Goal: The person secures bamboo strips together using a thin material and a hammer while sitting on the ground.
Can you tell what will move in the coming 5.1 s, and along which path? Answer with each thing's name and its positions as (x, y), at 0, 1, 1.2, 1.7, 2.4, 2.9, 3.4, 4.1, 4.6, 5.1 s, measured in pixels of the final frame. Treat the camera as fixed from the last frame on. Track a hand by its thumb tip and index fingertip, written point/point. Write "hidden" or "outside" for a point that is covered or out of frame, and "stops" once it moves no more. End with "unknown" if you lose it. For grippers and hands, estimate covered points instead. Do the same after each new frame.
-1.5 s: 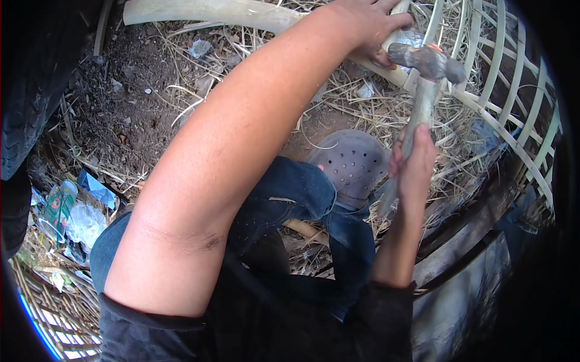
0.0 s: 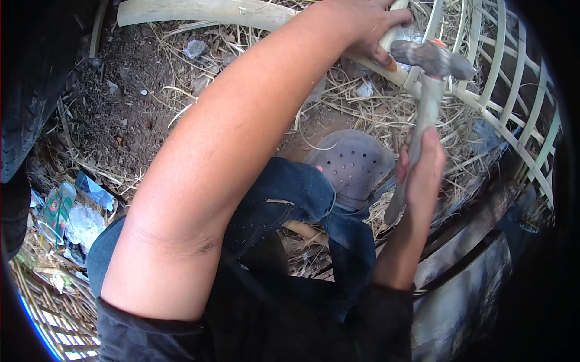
hammer with wooden handle: (427, 109) (414, 109) (456, 126) (434, 117) (448, 122) (428, 112) (419, 113) (431, 118) (423, 114) (412, 111)
left hand: (386, 73)/(409, 14) (350, 73)/(405, 14) (356, 71)/(415, 11) unknown
right hand: (432, 127)/(403, 138) (425, 125)/(401, 135) (453, 144)/(421, 147) (434, 130)/(403, 139) (451, 138)/(421, 146) (427, 134)/(402, 143) (418, 135)/(398, 143) (426, 139)/(406, 145) (415, 135)/(403, 136) (411, 132)/(395, 138)

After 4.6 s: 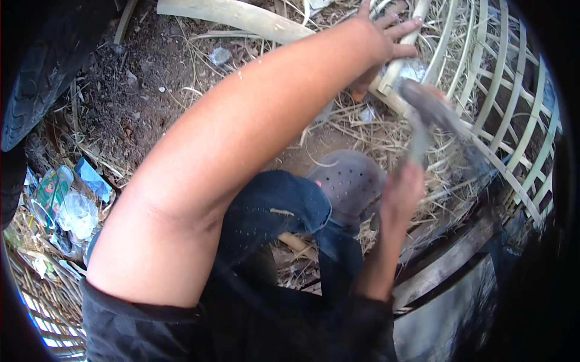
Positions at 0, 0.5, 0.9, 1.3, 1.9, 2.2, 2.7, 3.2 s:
hammer with wooden handle: (420, 140) (410, 137) (443, 157) (427, 158) (412, 154) (430, 155) (437, 161) (393, 224)
left hand: (359, 87)/(412, 50) (358, 90)/(421, 47) (356, 94)/(418, 46) (354, 100)/(414, 48) (353, 94)/(412, 44) (354, 99)/(415, 46) (327, 77)/(427, 56) (299, 218)/(348, 158)
right hand: (411, 159)/(399, 159) (407, 156)/(392, 160) (420, 165)/(402, 162) (425, 183)/(401, 175) (401, 162)/(383, 161) (419, 169)/(398, 166) (433, 169)/(404, 168) (388, 228)/(362, 224)

